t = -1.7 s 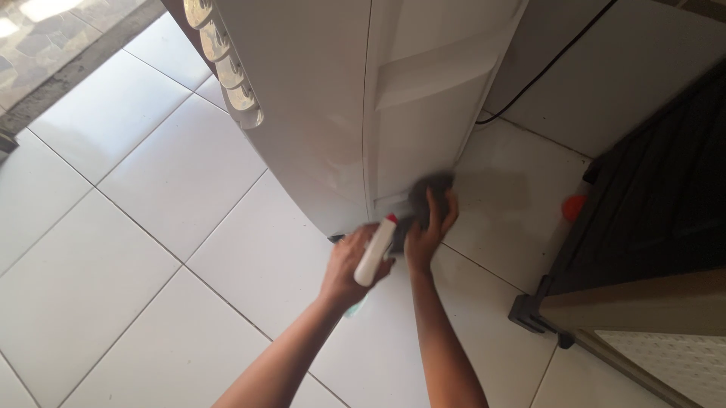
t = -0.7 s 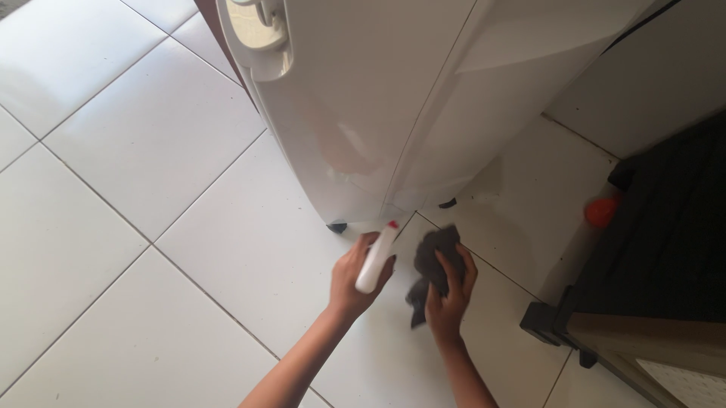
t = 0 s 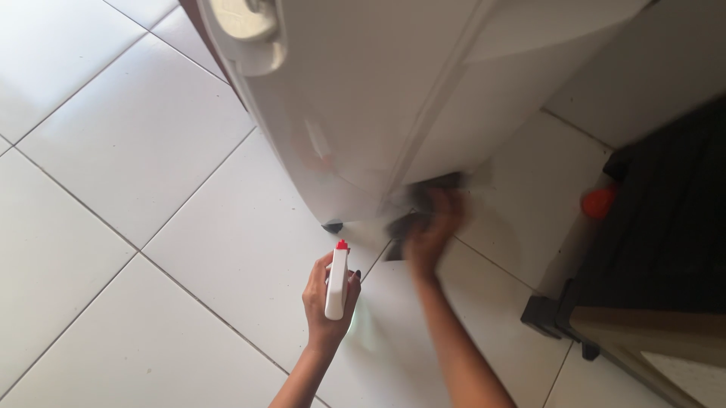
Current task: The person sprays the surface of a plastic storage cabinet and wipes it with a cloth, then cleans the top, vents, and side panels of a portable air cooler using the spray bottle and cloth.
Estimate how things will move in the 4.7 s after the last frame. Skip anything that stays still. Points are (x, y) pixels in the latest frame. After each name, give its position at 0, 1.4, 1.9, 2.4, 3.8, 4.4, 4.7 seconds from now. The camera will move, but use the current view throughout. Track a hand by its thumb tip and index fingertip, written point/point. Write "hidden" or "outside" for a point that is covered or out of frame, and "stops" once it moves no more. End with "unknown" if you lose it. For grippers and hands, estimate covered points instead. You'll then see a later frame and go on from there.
spray bottle with white head and red nozzle: (338, 289) (285, 270) (292, 271) (288, 257) (270, 265) (243, 254) (242, 278)
dark gray cloth: (422, 206) (386, 222) (377, 217) (511, 123) outside outside (483, 66)
left hand: (355, 274)/(340, 254) (300, 257)/(284, 235) (312, 262)/(296, 237) (305, 246)/(292, 226) (292, 250)/(275, 223) (269, 243)/(249, 213) (268, 256)/(253, 225)
right hand: (417, 217)/(436, 192) (401, 202)/(420, 191) (385, 205)/(399, 190) (506, 141)/(589, 123) outside outside (502, 105)/(482, 53)

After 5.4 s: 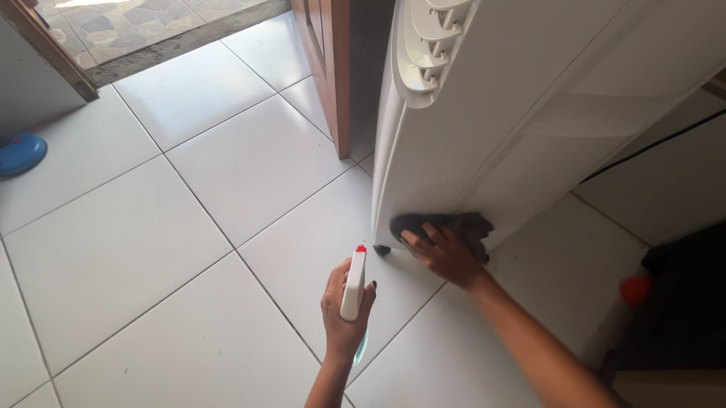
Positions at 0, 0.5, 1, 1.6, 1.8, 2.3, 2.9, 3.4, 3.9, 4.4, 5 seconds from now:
spray bottle with white head and red nozzle: (354, 297) (340, 297) (408, 191) (492, 216) (523, 251) (545, 294) (473, 218) (504, 204) (512, 218) (538, 223) (456, 173)
dark gray cloth: (445, 230) (427, 233) (593, 323) (685, 381) (617, 379) (724, 283) (719, 294) (640, 268) (648, 288) outside hidden
white portable air cooler: (499, 91) (499, 91) (499, 91) (712, 44) outside outside outside outside outside outside outside
left hand: (374, 284)/(361, 262) (354, 279)/(339, 259) (432, 197)/(442, 151) (502, 239)/(537, 185) (536, 272)/(564, 220) (557, 315)/(585, 261) (501, 236)/(531, 200) (504, 222)/(538, 187) (521, 239)/(553, 207) (542, 256)/(564, 212) (431, 88)/(460, 18)
right hand: (418, 245)/(403, 235) (401, 248)/(382, 234) (565, 341)/(524, 300) (686, 366)/(717, 311) (633, 375)/(596, 313) outside (713, 277)/outside (636, 239)/(722, 155) (642, 245)/outside (723, 238)/outside unknown

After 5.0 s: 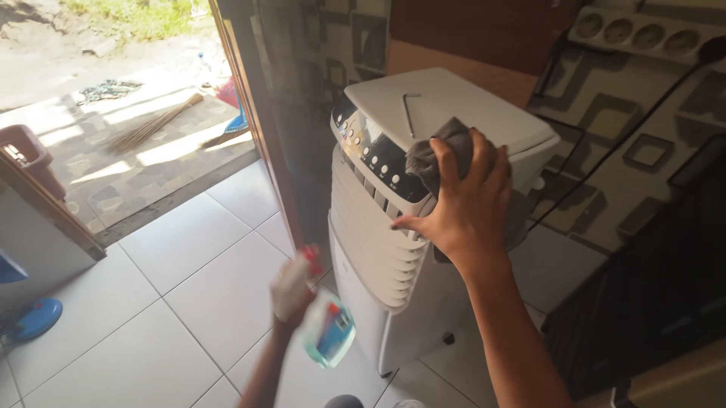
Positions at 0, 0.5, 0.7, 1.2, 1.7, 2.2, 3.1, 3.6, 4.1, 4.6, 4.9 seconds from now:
spray bottle with white head and red nozzle: (322, 320) (318, 177) (327, 172) (332, 172) (327, 194) (329, 261) (308, 280) (302, 279) (309, 286) (320, 286) (330, 300)
dark gray cloth: (445, 159) (448, 166) (451, 164) (462, 167) (531, 160) (548, 252) (443, 217) (460, 234) (345, 209) (415, 243) (493, 251)
white portable air cooler: (425, 215) (426, 222) (426, 219) (424, 217) (414, 222) (406, 218) stops
left hand: (309, 282)/(315, 255) (336, 151)/(351, 101) (351, 127)/(359, 104) (357, 143)/(363, 100) (361, 167)/(372, 133) (333, 199)/(341, 172) (312, 239)/(309, 213) (315, 242)/(313, 217) (323, 247)/(325, 223) (341, 257)/(346, 227) (357, 262)/(365, 249)
right hand: (396, 226)/(438, 143) (417, 220)/(434, 150) (420, 220)/(436, 147) (444, 223)/(455, 155) (505, 221)/(525, 134) (524, 253)/(589, 223) (436, 250)/(440, 197) (458, 258)/(456, 210) (348, 203)/(317, 182) (437, 264)/(420, 215) (495, 261)/(493, 219)

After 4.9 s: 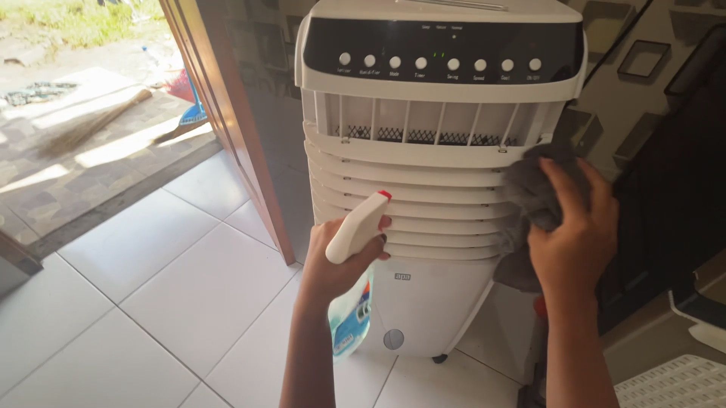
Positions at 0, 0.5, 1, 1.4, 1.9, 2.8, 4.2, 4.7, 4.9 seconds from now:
spray bottle with white head and red nozzle: (353, 289) (344, 291) (298, 276) (327, 277) (348, 279) (360, 285) (348, 283) (347, 297) (338, 297)
dark gray cloth: (535, 204) (479, 226) (371, 206) (506, 215) (523, 215) (494, 244) (533, 253) (481, 269) (478, 271)
left hand: (380, 239)/(385, 222) (366, 233)/(369, 216) (313, 229)/(308, 209) (352, 229)/(353, 208) (370, 231)/(373, 208) (386, 235)/(388, 227) (364, 239)/(369, 213) (382, 256)/(387, 246) (372, 254)/(375, 244)
right hand: (535, 218)/(536, 166) (475, 236)/(482, 182) (374, 222)/(362, 168) (500, 215)/(531, 172) (532, 221)/(527, 186) (515, 259)/(505, 218) (555, 241)/(556, 206) (487, 274)/(479, 249) (487, 268)/(483, 243)

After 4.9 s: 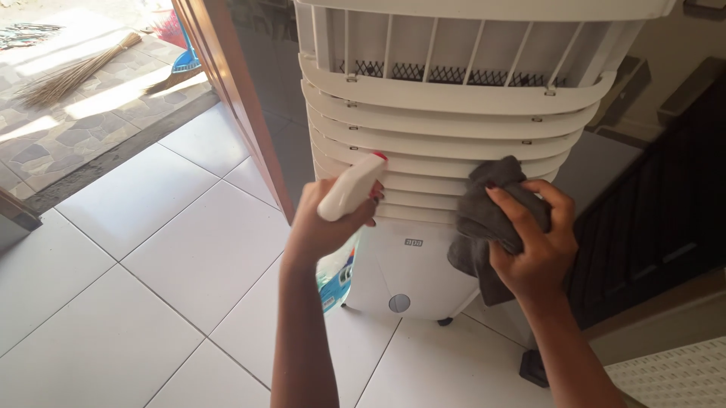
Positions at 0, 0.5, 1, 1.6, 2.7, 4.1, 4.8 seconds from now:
spray bottle with white head and red nozzle: (338, 247) (265, 232) (329, 219) (316, 218) (252, 229) (302, 242) (244, 269)
dark gray cloth: (488, 221) (331, 175) (511, 208) (546, 205) (321, 185) (518, 223) (346, 214)
left hand: (375, 202)/(377, 191) (269, 181)/(257, 151) (356, 179)/(357, 156) (344, 196)/(355, 159) (267, 185)/(257, 145) (324, 214)/(328, 187) (265, 233)/(268, 193)
right hand: (497, 218)/(496, 190) (335, 184)/(310, 149) (527, 215)/(524, 171) (560, 188)/(568, 156) (319, 182)/(296, 153) (527, 230)/(530, 201) (358, 239)/(341, 198)

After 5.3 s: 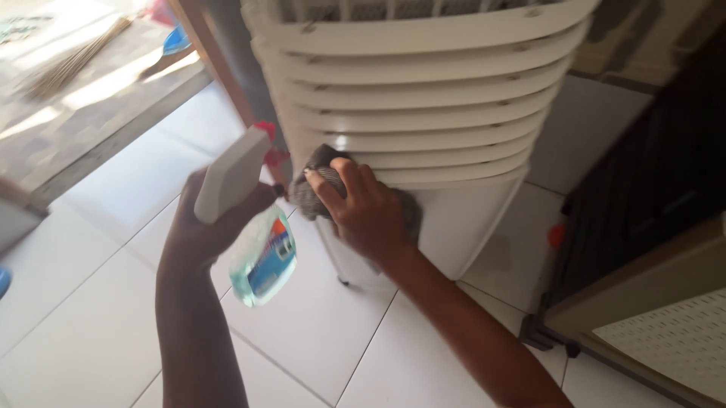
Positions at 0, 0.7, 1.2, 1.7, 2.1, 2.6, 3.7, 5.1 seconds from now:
spray bottle with white head and red nozzle: (256, 227) (327, 282) (205, 232) (281, 234) (272, 226) (280, 260) (256, 277) (317, 286)
dark gray cloth: (335, 193) (522, 199) (351, 208) (433, 205) (384, 203) (432, 237) (362, 247) (452, 259)
left hand: (272, 197)/(271, 158) (382, 234)/(382, 220) (225, 196)/(213, 127) (310, 208)/(312, 173) (300, 198)/(300, 163) (311, 246)/(309, 214) (266, 241)/(252, 218) (340, 257)/(331, 232)
right hand: (342, 200)/(315, 170) (539, 190)/(539, 158) (357, 223)/(332, 194) (443, 224)/(425, 187) (387, 225)/(362, 195) (408, 242)/(397, 241) (328, 251)/(313, 242) (433, 275)/(422, 271)

